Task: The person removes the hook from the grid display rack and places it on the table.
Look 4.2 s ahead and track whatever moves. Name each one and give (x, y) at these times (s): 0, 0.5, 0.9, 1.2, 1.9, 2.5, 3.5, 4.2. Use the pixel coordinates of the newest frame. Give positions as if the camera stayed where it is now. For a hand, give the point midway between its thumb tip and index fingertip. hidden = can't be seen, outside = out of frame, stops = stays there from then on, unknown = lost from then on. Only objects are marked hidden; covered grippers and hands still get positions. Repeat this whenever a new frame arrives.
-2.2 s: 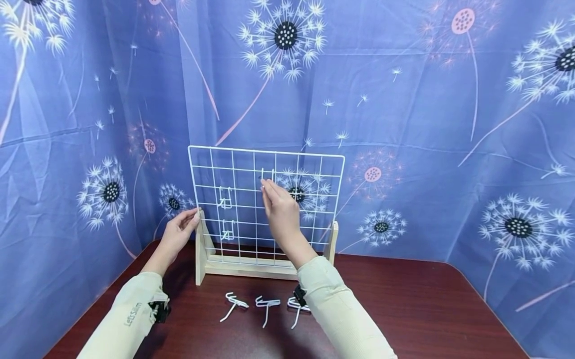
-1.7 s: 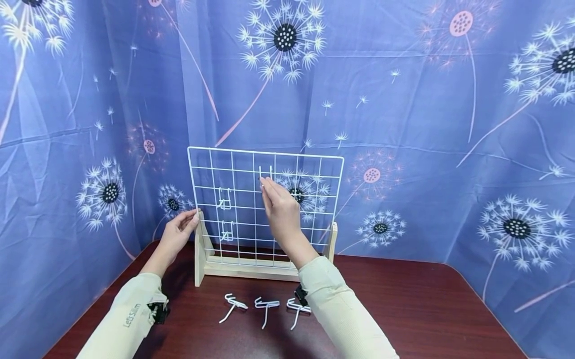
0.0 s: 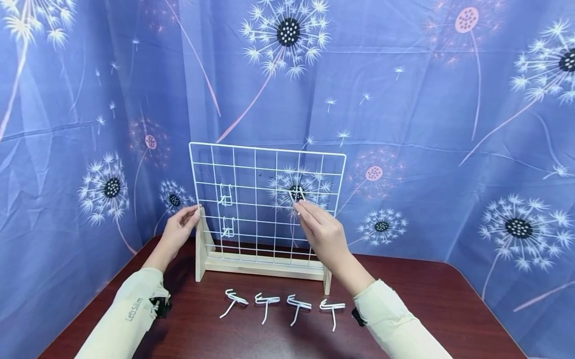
white metal hook: (297, 198) (316, 217) (325, 233) (326, 246) (323, 271) (316, 293) (309, 317) (309, 320)
right hand: (299, 210) (319, 229) (331, 248) (333, 262) (332, 288) (328, 310) (320, 336) (317, 342)

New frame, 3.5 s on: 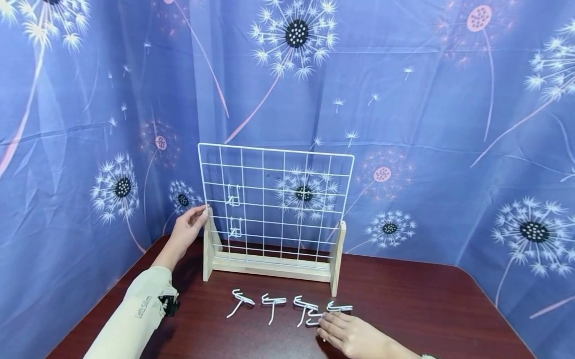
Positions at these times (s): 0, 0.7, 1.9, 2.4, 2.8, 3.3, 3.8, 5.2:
right hand: (327, 338) (324, 344) (324, 348) (321, 344) (316, 325) (303, 298) (289, 279) (254, 239)

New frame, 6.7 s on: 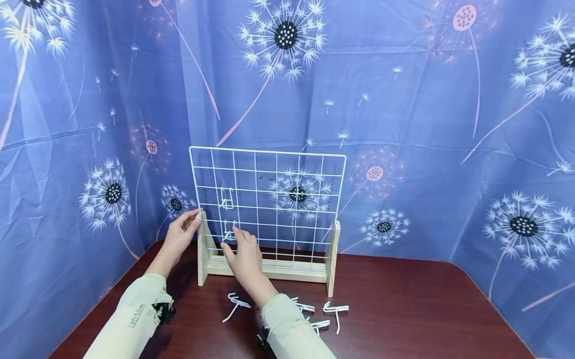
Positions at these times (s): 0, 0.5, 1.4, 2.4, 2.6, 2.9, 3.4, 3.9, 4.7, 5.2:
white metal hook: (228, 233) (228, 233) (229, 231) (232, 229) (233, 230) (236, 230) (242, 230) (253, 234) (269, 254) (280, 272)
right hand: (230, 235) (229, 234) (227, 236) (228, 235) (230, 236) (235, 238) (242, 241) (254, 245) (272, 265) (285, 286)

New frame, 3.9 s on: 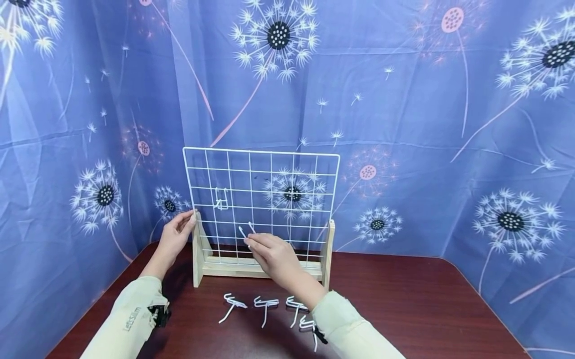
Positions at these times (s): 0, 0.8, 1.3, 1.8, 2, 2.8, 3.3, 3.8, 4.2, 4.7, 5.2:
white metal hook: (248, 234) (265, 253) (275, 271) (277, 289) (277, 296) (274, 321) (272, 325) (271, 327) (270, 327) stops
right hand: (250, 245) (268, 265) (281, 285) (283, 302) (283, 310) (283, 337) (281, 340) (279, 345) (278, 350) (273, 349) (259, 320)

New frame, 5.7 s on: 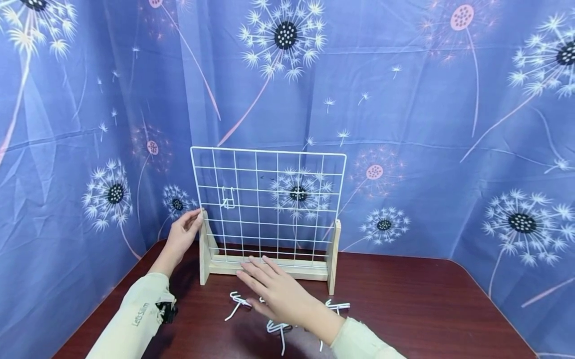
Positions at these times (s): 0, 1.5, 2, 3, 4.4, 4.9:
right hand: (246, 287) (228, 212) (228, 204) (225, 200) (223, 203) (231, 209)

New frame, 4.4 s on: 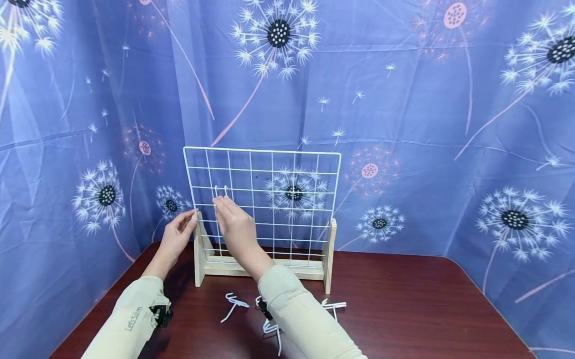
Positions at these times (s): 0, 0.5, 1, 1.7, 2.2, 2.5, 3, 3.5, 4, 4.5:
white metal hook: (221, 196) (228, 201) (237, 205) (248, 212) (257, 222) (259, 232) (256, 250) (249, 271) (240, 290) (233, 306)
right hand: (217, 204) (225, 210) (235, 215) (249, 222) (260, 232) (263, 244) (262, 262) (257, 284) (249, 306) (237, 324)

